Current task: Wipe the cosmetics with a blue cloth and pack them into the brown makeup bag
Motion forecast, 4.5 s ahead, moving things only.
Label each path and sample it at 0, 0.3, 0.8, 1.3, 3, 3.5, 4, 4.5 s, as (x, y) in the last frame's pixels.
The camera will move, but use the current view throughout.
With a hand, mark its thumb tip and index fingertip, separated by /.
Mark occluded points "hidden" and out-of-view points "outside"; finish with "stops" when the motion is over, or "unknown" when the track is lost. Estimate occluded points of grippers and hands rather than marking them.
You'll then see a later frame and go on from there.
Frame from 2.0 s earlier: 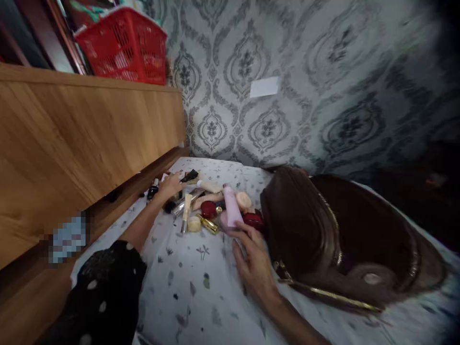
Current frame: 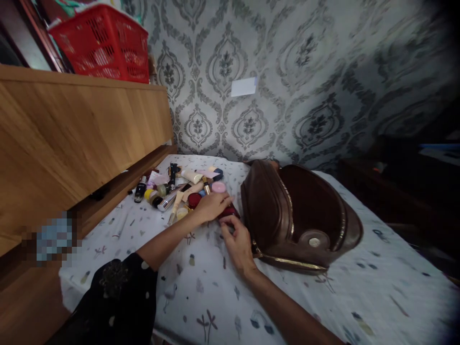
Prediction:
blue cloth: (202, 193) (208, 179) (218, 153) (207, 199) stops
left hand: (231, 199)/(226, 204) (205, 194)/(207, 194) (202, 160)/(207, 164) (115, 233)/(124, 221) (201, 190)/(198, 179) (155, 189)/(153, 184) (190, 183)/(191, 178) (230, 201)/(225, 205)
right hand: (223, 223)/(220, 223) (223, 222)/(221, 218) (219, 226)/(218, 213) (217, 225)/(218, 216) (216, 224)/(218, 215) (216, 224)/(217, 216) (216, 225)/(216, 216) (223, 224)/(225, 210)

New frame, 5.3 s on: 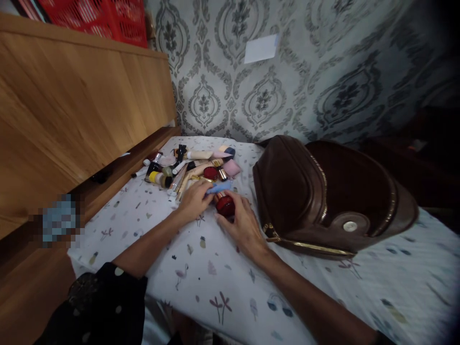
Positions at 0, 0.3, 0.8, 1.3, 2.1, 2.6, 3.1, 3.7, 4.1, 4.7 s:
blue cloth: (220, 188) (200, 187) (214, 186) (225, 199) (226, 205) (209, 206) (222, 196) (227, 200) (209, 219) (208, 213)
red cream jar with rose-gold lid: (225, 204) (232, 202) (231, 203) (233, 213) (235, 211) (227, 207) (232, 206) (247, 204) (231, 205) (238, 199)
left hand: (211, 193)/(215, 192) (193, 170)/(195, 178) (210, 184)/(210, 191) (227, 202)/(229, 196) (237, 217)/(232, 199) (209, 183)/(216, 185) (222, 205)/(231, 197) (234, 212)/(238, 195) (222, 202)/(226, 191) (212, 185)/(214, 192)
right hand: (217, 213)/(222, 192) (223, 208)/(236, 188) (239, 193)/(231, 194) (236, 197)/(225, 205) (235, 194)/(226, 212) (233, 196)/(224, 196) (236, 195)/(232, 197) (238, 193)/(231, 194) (217, 206)/(220, 196) (239, 197)/(231, 194)

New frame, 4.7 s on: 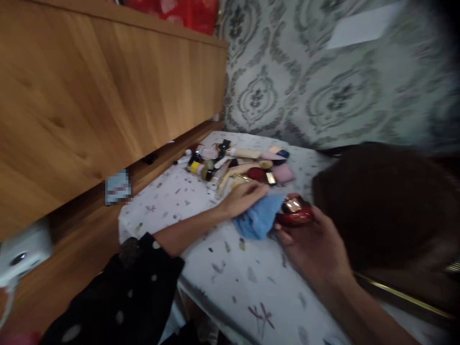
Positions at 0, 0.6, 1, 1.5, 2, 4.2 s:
blue cloth: (259, 217) (252, 215) (254, 215) (277, 225) (261, 195) hidden
red cream jar with rose-gold lid: (294, 211) (293, 225) (287, 232) (341, 209) (295, 211) (281, 212)
left hand: (269, 188)/(267, 196) (271, 185)/(263, 200) (272, 178)/(265, 205) (269, 237)/(262, 230) (272, 184)/(275, 182) unknown
right hand: (306, 208)/(293, 203) (304, 211)/(283, 212) (300, 218)/(276, 223) (369, 204)/(335, 198) (311, 203)/(291, 203) (283, 216)/(282, 204)

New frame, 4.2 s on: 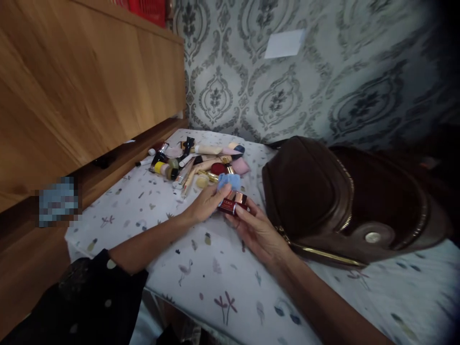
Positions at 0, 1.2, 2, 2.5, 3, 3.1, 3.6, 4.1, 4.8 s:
blue cloth: hidden (220, 183) (221, 181) (226, 192) (217, 190) (220, 191) (218, 195) (225, 196) (226, 190)
right hand: (233, 206)/(234, 194) (238, 204)/(232, 200) (234, 206)/(230, 197) (243, 194)/(233, 204) (237, 200)/(232, 203) (238, 198)/(234, 204) (239, 199)/(235, 199) (245, 195)/(240, 199) (245, 196)/(237, 199)

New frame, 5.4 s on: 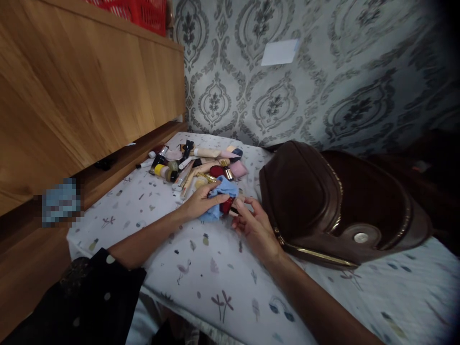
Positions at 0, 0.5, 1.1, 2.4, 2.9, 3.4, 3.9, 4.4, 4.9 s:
blue cloth: (218, 196) (219, 195) (219, 194) (208, 218) (208, 220) (208, 186) (201, 219) (227, 227) (311, 215)
red cream jar with rose-gold lid: (230, 205) (229, 204) (232, 206) (227, 205) (228, 204) (227, 208) (227, 206) (259, 217) outside
left hand: (231, 194)/(231, 190) (232, 199)/(232, 191) (227, 189)/(229, 194) (227, 188)/(237, 192) (227, 189)/(232, 194) (223, 191)/(227, 200) (221, 185)/(216, 205) (256, 189)/(245, 205) (318, 199)/(347, 191)

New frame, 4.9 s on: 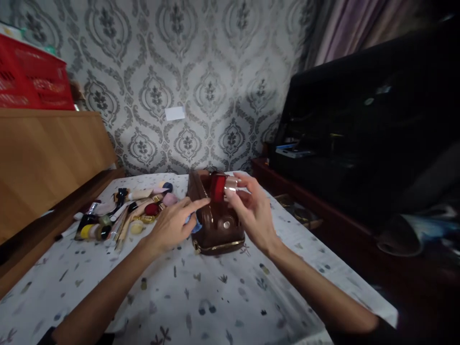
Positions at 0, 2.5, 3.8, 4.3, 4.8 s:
blue cloth: (194, 224) (196, 220) (187, 237) (188, 238) (184, 236)
red cream jar with rose-gold lid: (224, 188) (212, 197) hidden hidden hidden
left hand: (193, 213)/(207, 202) (196, 215)/(207, 210) (189, 236)/(192, 221) (190, 240)/(194, 233) (180, 231)/(184, 226)

